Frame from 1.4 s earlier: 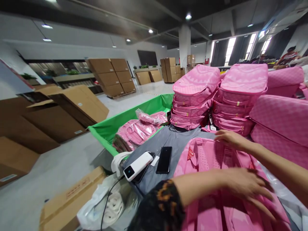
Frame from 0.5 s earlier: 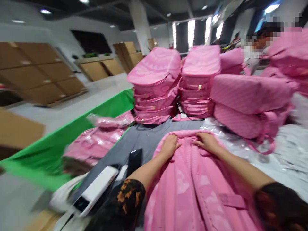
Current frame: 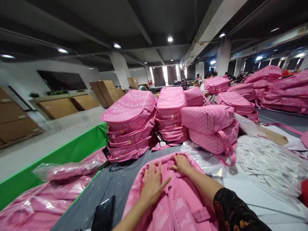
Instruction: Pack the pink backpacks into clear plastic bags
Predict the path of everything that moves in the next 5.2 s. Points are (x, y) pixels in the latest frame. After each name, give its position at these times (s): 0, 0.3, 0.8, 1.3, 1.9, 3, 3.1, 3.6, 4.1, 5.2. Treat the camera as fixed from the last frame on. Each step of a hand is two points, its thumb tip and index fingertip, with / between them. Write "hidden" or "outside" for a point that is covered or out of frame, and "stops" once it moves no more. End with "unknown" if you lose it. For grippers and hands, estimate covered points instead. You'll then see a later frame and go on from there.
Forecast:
pink patterned backpack: (171, 202) (165, 205) (144, 213) (135, 211) (139, 213) outside outside stops
clear plastic bag: (205, 160) (205, 160) (205, 160) (205, 160) (205, 160) (205, 160) (205, 160) (201, 155) (205, 152) (181, 202)
left hand: (170, 176)/(164, 163) (178, 182)/(169, 165) (180, 183)/(171, 163) (171, 173)/(169, 160) (188, 230)/(181, 230) outside/(172, 198) outside/(172, 212) (185, 204)/(177, 182) (185, 204)/(177, 181) outside/(139, 216)
right hand: (170, 165)/(172, 160) (179, 155)/(174, 154) (170, 154)/(170, 155) (149, 167)/(147, 162) (169, 180)/(169, 168) (171, 214)/(167, 213) (181, 192)/(173, 185) (194, 158)/(194, 157) (206, 134)/(207, 138) (174, 175)/(184, 181)

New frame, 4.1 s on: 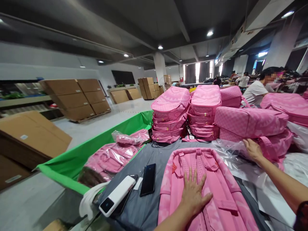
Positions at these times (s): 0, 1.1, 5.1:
pink patterned backpack: (202, 192) (202, 192) (208, 199)
clear plastic bag: (238, 157) (216, 183) (210, 207)
left hand: (214, 194)/(206, 173) (191, 211)/(181, 183) (176, 230)/outside
right hand: (244, 139)/(244, 143) (216, 162)/(222, 171) outside

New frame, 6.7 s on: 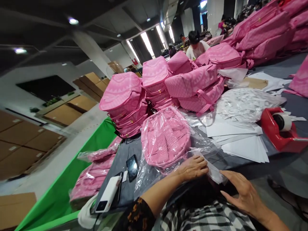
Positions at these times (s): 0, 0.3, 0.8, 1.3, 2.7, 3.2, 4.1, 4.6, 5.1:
clear plastic bag: (167, 146) (168, 147) (168, 148) (168, 148) (175, 125) (175, 125) (161, 153) (174, 143) (164, 172)
thin white paper sheet: (212, 170) (213, 175) (219, 176) (217, 177) (210, 166) (205, 160) (195, 149) hidden hidden
right hand: (224, 186)/(219, 172) (225, 184)/(219, 169) (232, 178)/(226, 168) (227, 179)/(220, 167) (222, 173)/(219, 169) outside (201, 128)/(198, 128) (215, 149)/(209, 144) (222, 153)/(222, 151)

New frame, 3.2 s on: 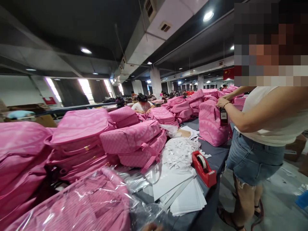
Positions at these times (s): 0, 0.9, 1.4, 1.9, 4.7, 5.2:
clear plastic bag: (91, 209) outside outside outside hidden hidden
right hand: (228, 188)/(218, 178) (142, 192)/(139, 194) (157, 217)/(151, 213) (167, 218)/(168, 214) (169, 211)/(176, 213) (162, 204)/(165, 206)

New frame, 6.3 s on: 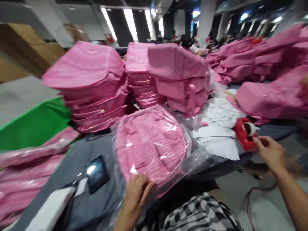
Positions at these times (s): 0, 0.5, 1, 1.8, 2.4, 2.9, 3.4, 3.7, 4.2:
clear plastic bag: (155, 151) (157, 152) (156, 152) (160, 151) (160, 150) (162, 153) (156, 152) (157, 151) (161, 152)
left hand: (154, 180)/(150, 187) (157, 177)/(148, 189) (157, 176)/(149, 188) (154, 176)/(151, 184) (142, 186)/(139, 185) (142, 180)/(141, 185) (140, 186)/(138, 182) (140, 186)/(137, 182) (144, 183)/(140, 186)
right hand: (252, 139)/(255, 141) (257, 137)/(261, 141) (254, 145)/(261, 157) (180, 150)/(183, 146) (175, 166)/(179, 159) (189, 150)/(193, 147) (263, 136)/(262, 141) (267, 141)/(270, 146) (189, 167)/(197, 168)

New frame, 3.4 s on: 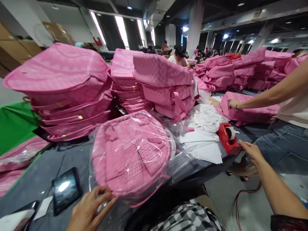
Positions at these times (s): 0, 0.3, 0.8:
left hand: (114, 202)/(114, 198) (114, 202)/(113, 198) (119, 198)/(115, 202)
right hand: (238, 139)/(239, 143) (241, 143)/(244, 147) (166, 175)/(175, 175)

